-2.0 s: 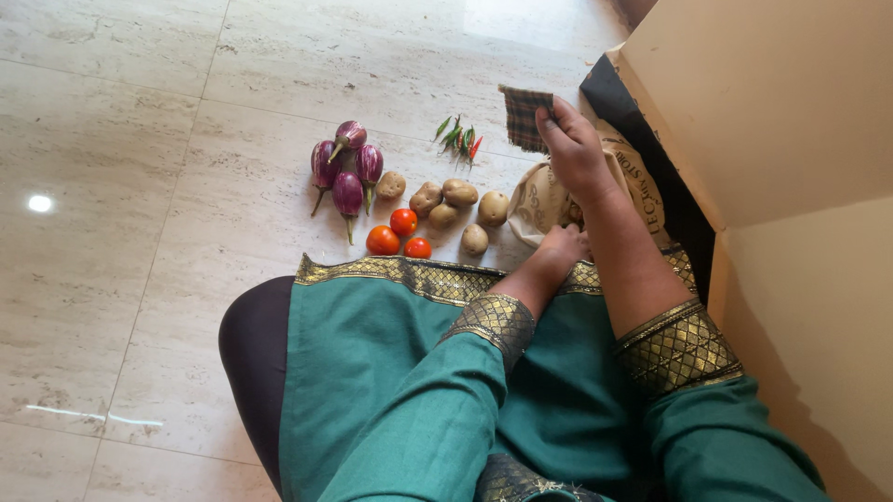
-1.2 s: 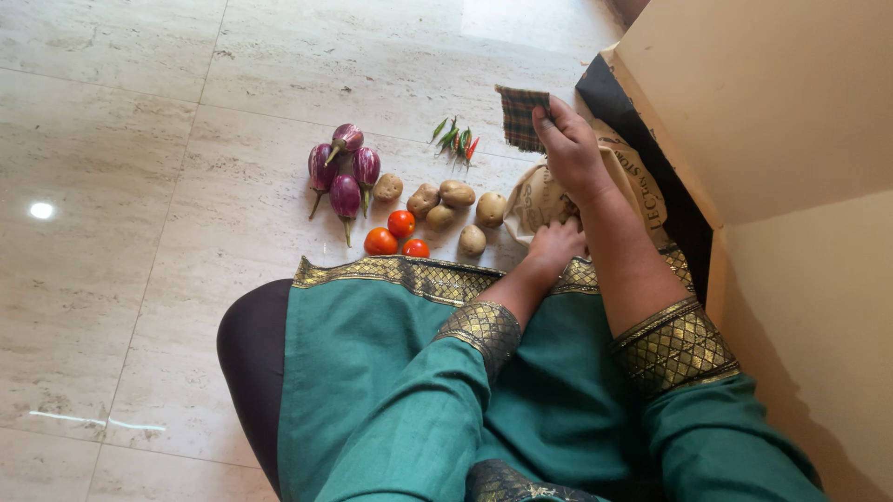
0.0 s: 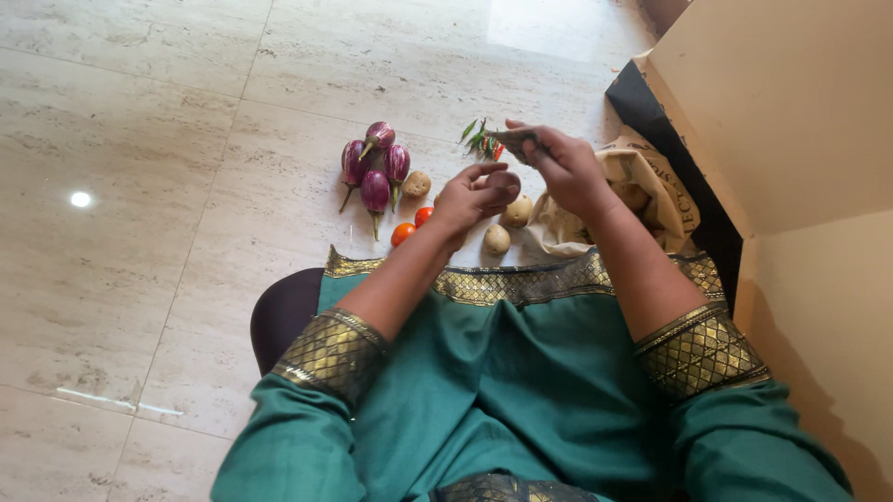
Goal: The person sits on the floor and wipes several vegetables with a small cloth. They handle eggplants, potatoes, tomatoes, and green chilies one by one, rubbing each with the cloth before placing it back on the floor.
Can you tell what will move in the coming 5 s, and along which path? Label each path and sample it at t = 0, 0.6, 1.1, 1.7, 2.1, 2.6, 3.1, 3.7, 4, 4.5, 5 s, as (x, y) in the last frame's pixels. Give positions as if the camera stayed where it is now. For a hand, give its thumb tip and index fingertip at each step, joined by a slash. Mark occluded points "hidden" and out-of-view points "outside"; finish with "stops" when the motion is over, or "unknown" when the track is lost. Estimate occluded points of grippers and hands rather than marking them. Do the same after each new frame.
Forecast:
small checked cloth: (513, 141) (451, 199) (464, 179) (451, 198) (459, 177) (450, 177) (444, 177) (460, 176) (440, 172) (448, 172) (438, 173)
small red onion: (502, 185) (476, 186) (451, 187) (445, 183) (441, 180) (437, 180) (438, 180) (441, 181) (440, 181) (439, 182) hidden
left hand: (508, 192)/(504, 170) (449, 199)/(448, 175) (457, 203)/(454, 180) (445, 190)/(441, 171) (452, 194)/(446, 168) (449, 192)/(440, 167) (445, 188)/(438, 163) (456, 192)/(441, 164) (449, 189)/(439, 163) (455, 190)/(442, 159) (441, 188)/(439, 164)
right hand: (525, 146)/(511, 133) (469, 210)/(437, 185) (480, 195)/(451, 165) (474, 204)/(435, 182) (476, 192)/(450, 164) (472, 195)/(445, 172) (471, 203)/(435, 183) (478, 192)/(451, 167) (464, 206)/(431, 186) (467, 196)/(442, 161) (454, 216)/(422, 194)

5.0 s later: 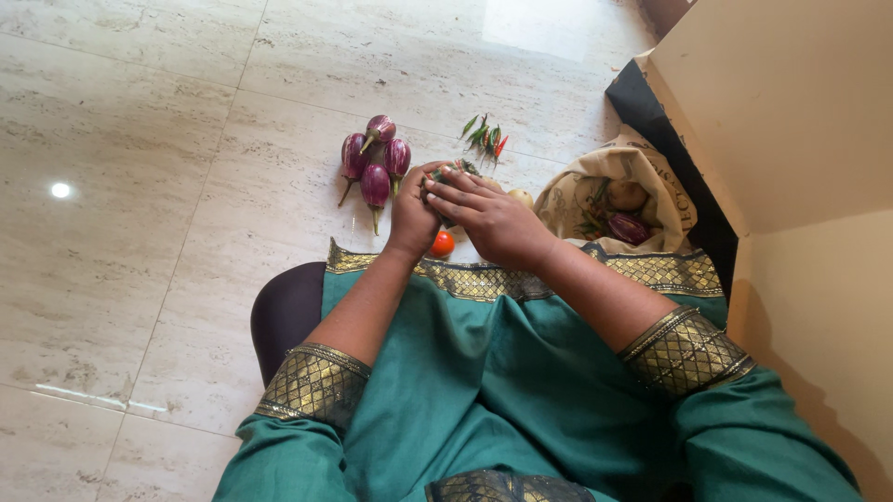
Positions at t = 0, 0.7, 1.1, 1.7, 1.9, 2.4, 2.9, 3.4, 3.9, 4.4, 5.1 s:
left hand: (448, 189)/(446, 166) (449, 193)/(440, 167) (464, 197)/(443, 168) (460, 194)/(443, 166) (463, 197)/(444, 168) (458, 195)/(446, 168) (457, 192)/(450, 165) (452, 192)/(443, 162) (461, 198)/(447, 167) stops
right hand: (461, 217)/(430, 195) (466, 212)/(433, 193) (472, 197)/(447, 164) (469, 203)/(440, 177) (476, 199)/(448, 165) (474, 201)/(443, 177) (470, 198)/(450, 171) (467, 203)/(444, 174) (468, 210)/(440, 187) (463, 205)/(442, 180) (465, 214)/(438, 189)

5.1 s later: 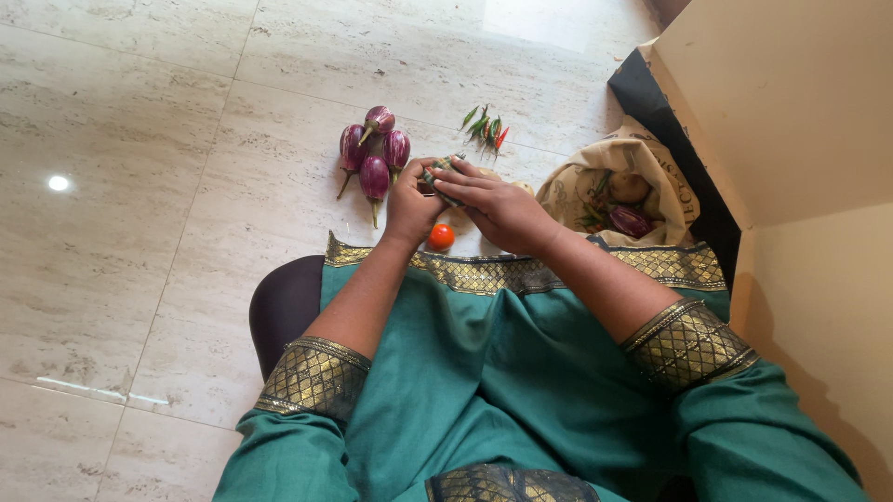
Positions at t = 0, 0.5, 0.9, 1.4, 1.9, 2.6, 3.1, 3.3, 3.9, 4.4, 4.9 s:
small checked cloth: (437, 173) (451, 171) (435, 175) (448, 170) (437, 177) (438, 177) (453, 170) (463, 168) (441, 171) (449, 169) (439, 170)
right hand: (462, 208)/(435, 183) (470, 191)/(448, 166) (460, 207)/(434, 184) (469, 192)/(446, 164) (462, 202)/(439, 179) (461, 203)/(440, 182) (468, 188)/(452, 163) (475, 184)/(459, 158) (466, 199)/(442, 174) (470, 193)/(451, 166) (465, 198)/(443, 175)

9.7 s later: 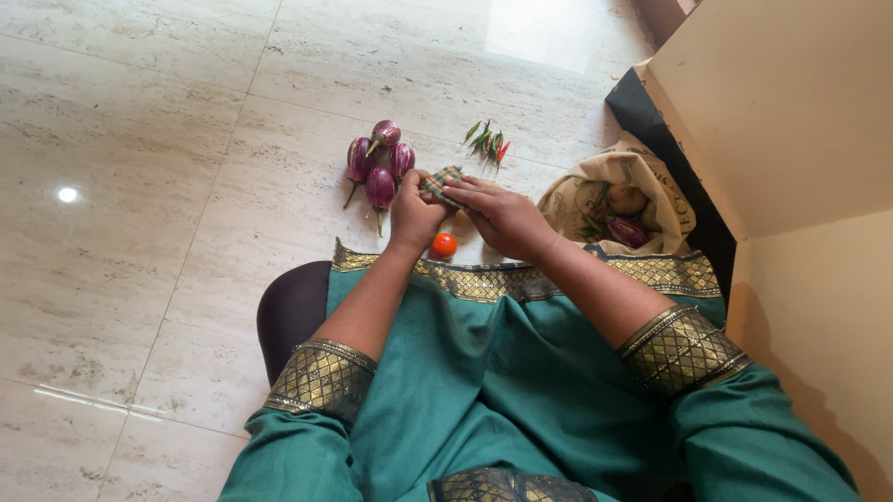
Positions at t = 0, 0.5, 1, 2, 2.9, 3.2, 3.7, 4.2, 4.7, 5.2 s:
small checked cloth: (441, 184) (455, 182) (447, 173) (441, 170) (448, 170) (449, 172) (469, 172) (449, 171) (471, 165) (446, 166)
small red onion: (445, 195) (447, 193) (441, 186) (435, 187) (455, 189) (456, 195) (459, 187) (460, 185) (460, 183) (455, 191)
left hand: (457, 199)/(432, 180) (467, 199)/(442, 177) (455, 190)/(435, 166) (448, 182)/(433, 157) (471, 198)/(436, 143) (479, 200)/(432, 136) (476, 204)/(435, 135) (480, 198)/(445, 140) (475, 197)/(436, 130) (478, 195)/(431, 130)
right hand: (467, 209)/(445, 188) (471, 200)/(459, 177) (472, 197)/(453, 169) (470, 197)/(448, 175) (477, 190)/(457, 172) (477, 198)/(455, 178) (484, 182)/(470, 166) (473, 200)/(451, 178) (485, 176)/(466, 161) (475, 195)/(454, 173)

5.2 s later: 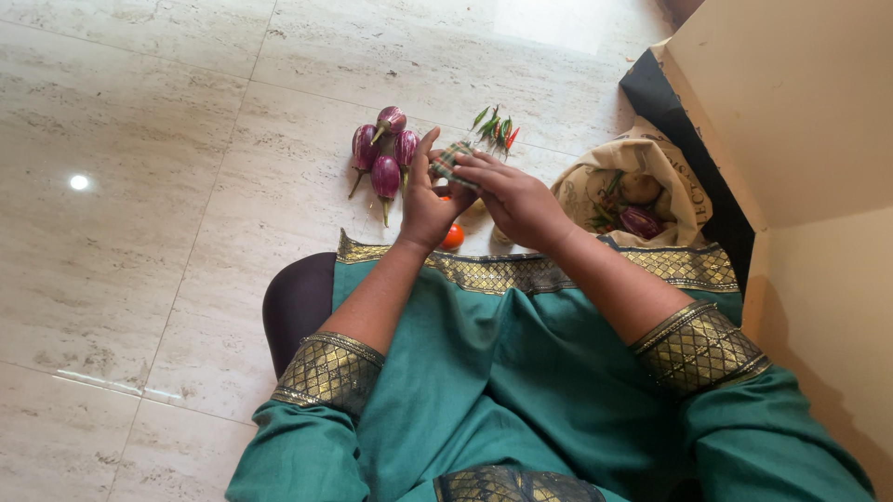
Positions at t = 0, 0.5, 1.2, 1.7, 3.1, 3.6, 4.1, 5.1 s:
small checked cloth: (451, 162) (454, 163) (475, 162) (455, 161) (459, 168) (489, 164) (462, 166) (499, 168)
left hand: (484, 190)/(436, 124) (486, 193)/(441, 126) (491, 193)/(442, 119) (484, 190)/(440, 121) (483, 191)/(449, 138) (487, 204)/(464, 136) (482, 200)/(457, 138) (479, 200)/(467, 156)
right hand: (481, 190)/(459, 169) (483, 190)/(461, 167) (492, 171)/(472, 156) (488, 185)/(465, 163) (488, 195)/(463, 170) (496, 169)/(477, 158) (487, 184)/(468, 166) (514, 162)/(498, 158)

